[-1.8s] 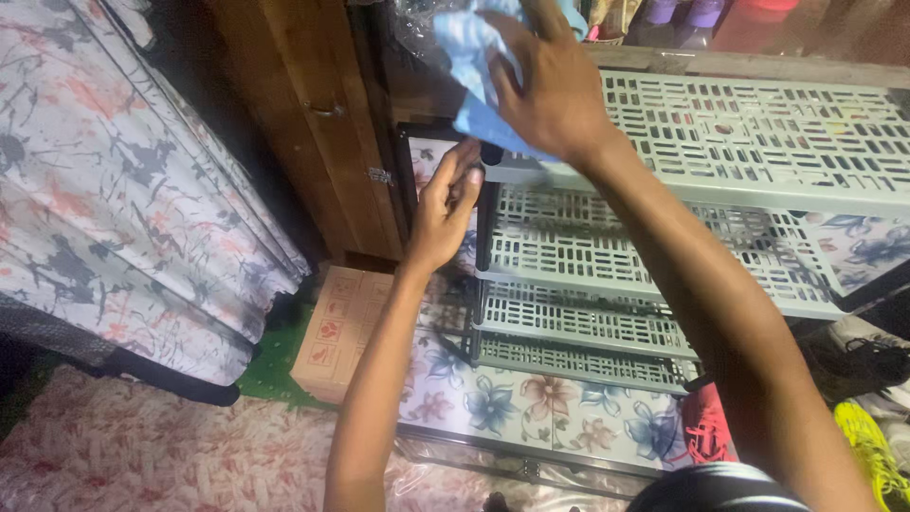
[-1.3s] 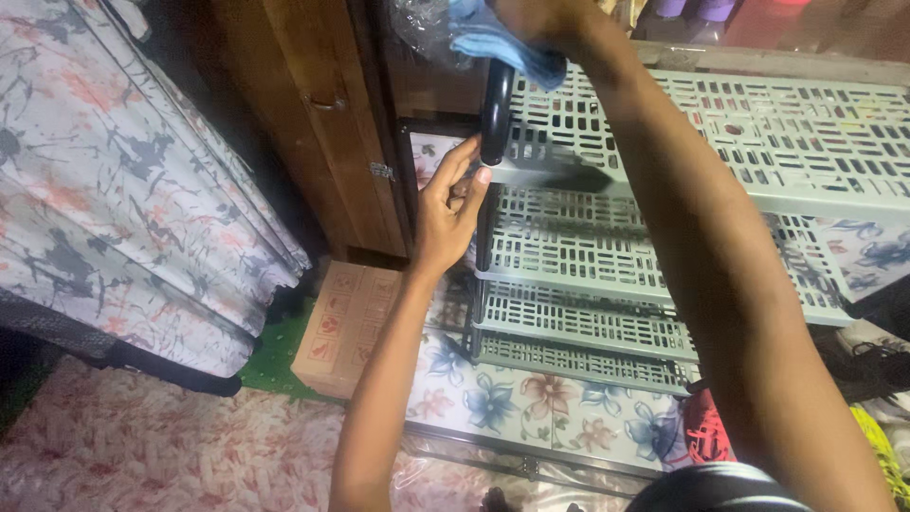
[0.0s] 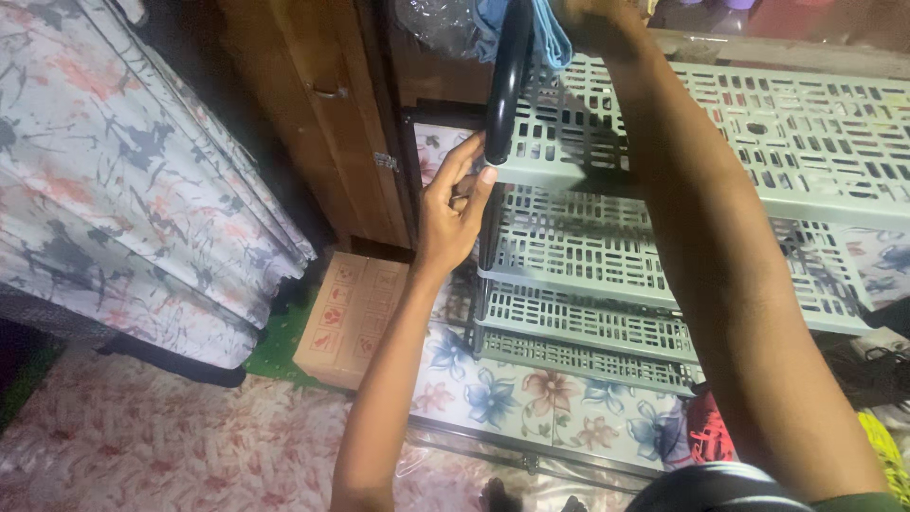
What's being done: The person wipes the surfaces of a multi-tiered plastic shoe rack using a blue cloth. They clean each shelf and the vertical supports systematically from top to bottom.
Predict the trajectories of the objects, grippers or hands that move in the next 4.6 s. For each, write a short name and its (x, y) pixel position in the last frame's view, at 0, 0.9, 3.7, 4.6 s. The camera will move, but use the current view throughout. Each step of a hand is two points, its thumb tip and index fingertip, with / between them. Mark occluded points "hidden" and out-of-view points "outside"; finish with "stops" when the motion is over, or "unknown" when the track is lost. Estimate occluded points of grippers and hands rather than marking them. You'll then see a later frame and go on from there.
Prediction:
blue cloth: (535, 31) (586, 71) hidden outside
left hand: (492, 171)/(485, 131) (489, 168)/(479, 131) (468, 168)/(450, 134) (430, 177)/(423, 168)
right hand: (539, 25)/(552, 30) (587, 54)/(600, 52) unknown

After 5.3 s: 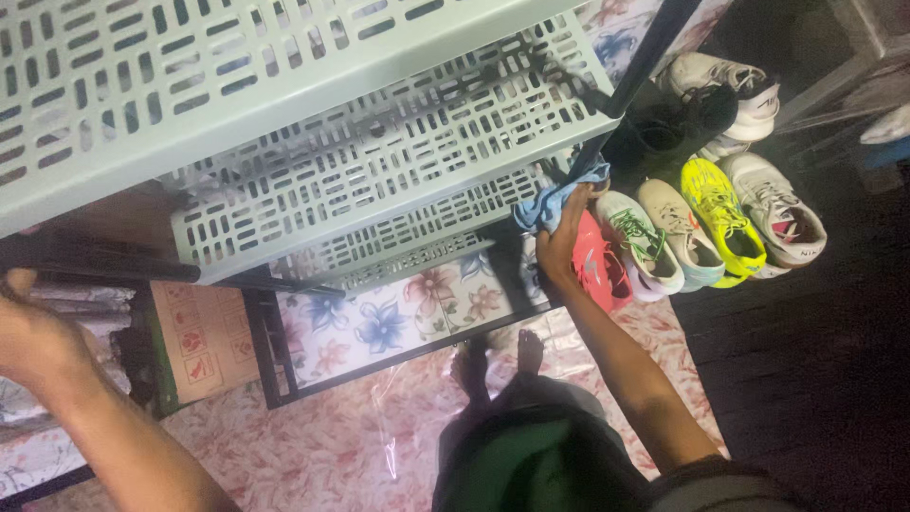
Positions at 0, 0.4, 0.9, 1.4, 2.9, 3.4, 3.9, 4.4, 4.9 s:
blue cloth: (557, 199) (552, 221) (553, 215) (547, 216) (449, 263) (397, 272) (297, 315) (276, 299) (243, 277)
left hand: outside/(29, 266) outside/(2, 265) (254, 258)/(173, 247) (291, 248)/(272, 221) (288, 255)/(270, 217) (290, 261)/(267, 218) (292, 265)/(265, 224) (289, 268)/(257, 230) (238, 318)/(207, 283)
right hand: (550, 232)/(579, 187) (537, 244)/(569, 206) (534, 240)/(568, 206) (531, 247)/(556, 209) (449, 255)/(462, 235) (374, 271)/(367, 261) (341, 266)/(323, 236) (329, 262)/(305, 240) (306, 256)/(284, 249)

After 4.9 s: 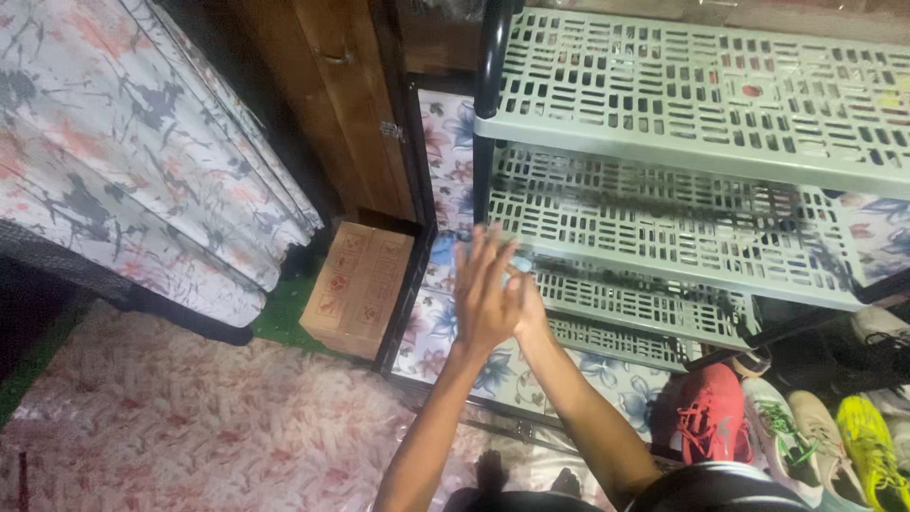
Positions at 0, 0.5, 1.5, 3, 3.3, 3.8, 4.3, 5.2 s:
blue cloth: (458, 255) (474, 208) (468, 12) (542, 34) (580, 45) outside outside hidden
left hand: (512, 272)/(509, 238) (479, 245)/(435, 219) (486, 239)/(477, 218) (485, 240)/(473, 221) (488, 240)/(470, 221) (476, 238)/(454, 216) (481, 229)/(463, 203) (479, 232)/(467, 203)
right hand: (513, 267)/(496, 254) (511, 206)/(487, 203) (527, 48)/outside (516, 76)/(530, 50) (589, 74)/(584, 43) outside outside unknown

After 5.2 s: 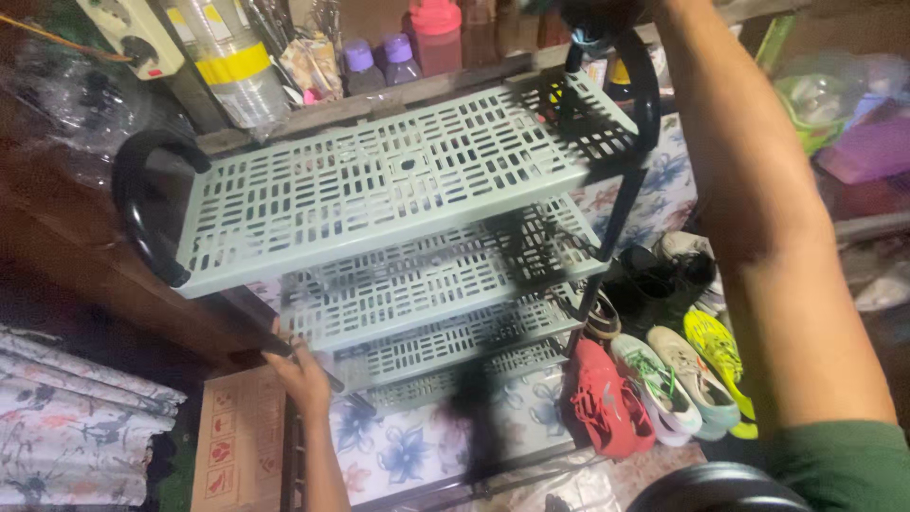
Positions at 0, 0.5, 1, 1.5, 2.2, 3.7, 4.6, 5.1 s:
blue cloth: hidden hidden (639, 81) (659, 117) (534, 150) (301, 330) (442, 298) (553, 265)
left hand: (298, 340)/(276, 322) (291, 342)/(270, 333) (292, 339)/(270, 330) (295, 339)/(274, 317) (303, 332)/(281, 318) (333, 356)/(325, 337) (331, 353)/(316, 328) (324, 353)/(310, 336)

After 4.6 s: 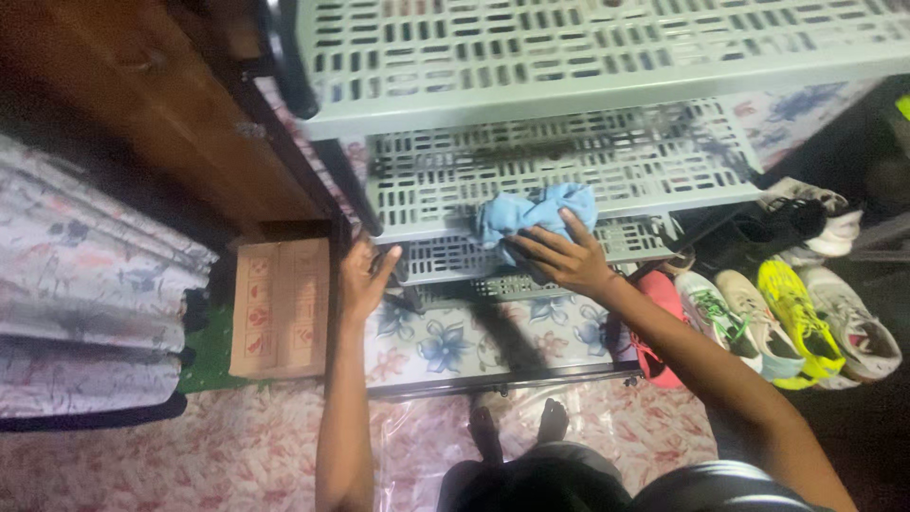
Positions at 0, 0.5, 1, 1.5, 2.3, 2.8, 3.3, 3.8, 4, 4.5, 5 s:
blue cloth: (535, 215) (661, 202) (724, 189) (672, 232) (599, 262) (472, 284) hidden hidden hidden (554, 286) (602, 278)
left hand: (397, 251)/(381, 221) (391, 250)/(374, 228) (432, 260)/(376, 246) (474, 249)/(470, 225) (467, 258)/(470, 227) (464, 264)/(474, 216) (465, 265)/(480, 218) (470, 257)/(486, 218) (472, 258)/(485, 218) (463, 267)/(470, 222) (466, 269)/(465, 227)
right hand: (530, 258)/(520, 248) (655, 245)/(645, 231) (691, 227)/(712, 201) (636, 263)/(658, 238) (561, 292)/(600, 256) (440, 304)/(462, 282) (407, 316)/(414, 294) (412, 316)/(417, 294) (418, 315)/(423, 293) (554, 274)/(548, 274) (615, 274)/(599, 271)

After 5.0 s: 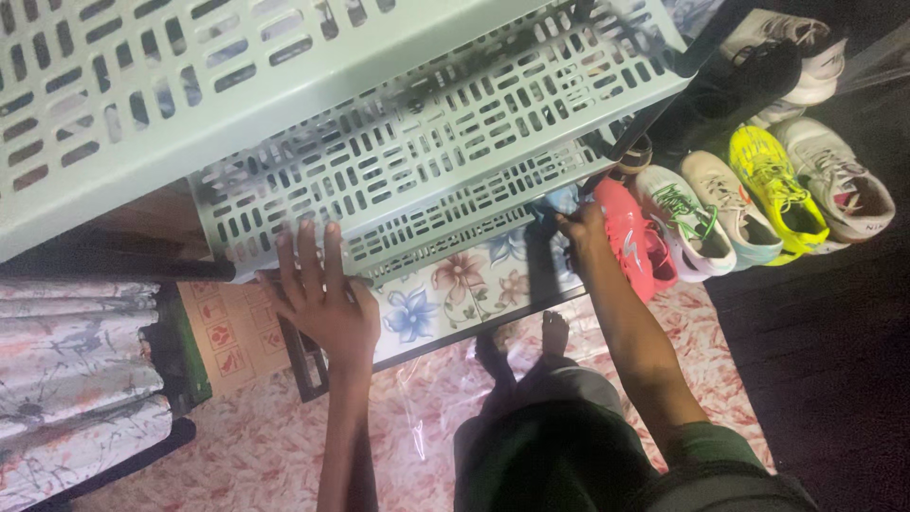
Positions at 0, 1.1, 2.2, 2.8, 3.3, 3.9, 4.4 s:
blue cloth: (560, 202) (548, 192) (253, 284) (386, 188) (620, 108) (751, 63) outside
left hand: (349, 276)/(332, 227) (347, 266)/(338, 216) (284, 317)/(236, 293) (303, 267)/(237, 258) (285, 269)/(236, 263) (282, 266)/(228, 261) (281, 259)/(231, 254)
right hand: (573, 193)/(556, 194) (517, 216)/(530, 214) (324, 284)/(310, 255) (453, 202)/(423, 191) (671, 132)/(654, 110) (777, 75)/(771, 60) outside

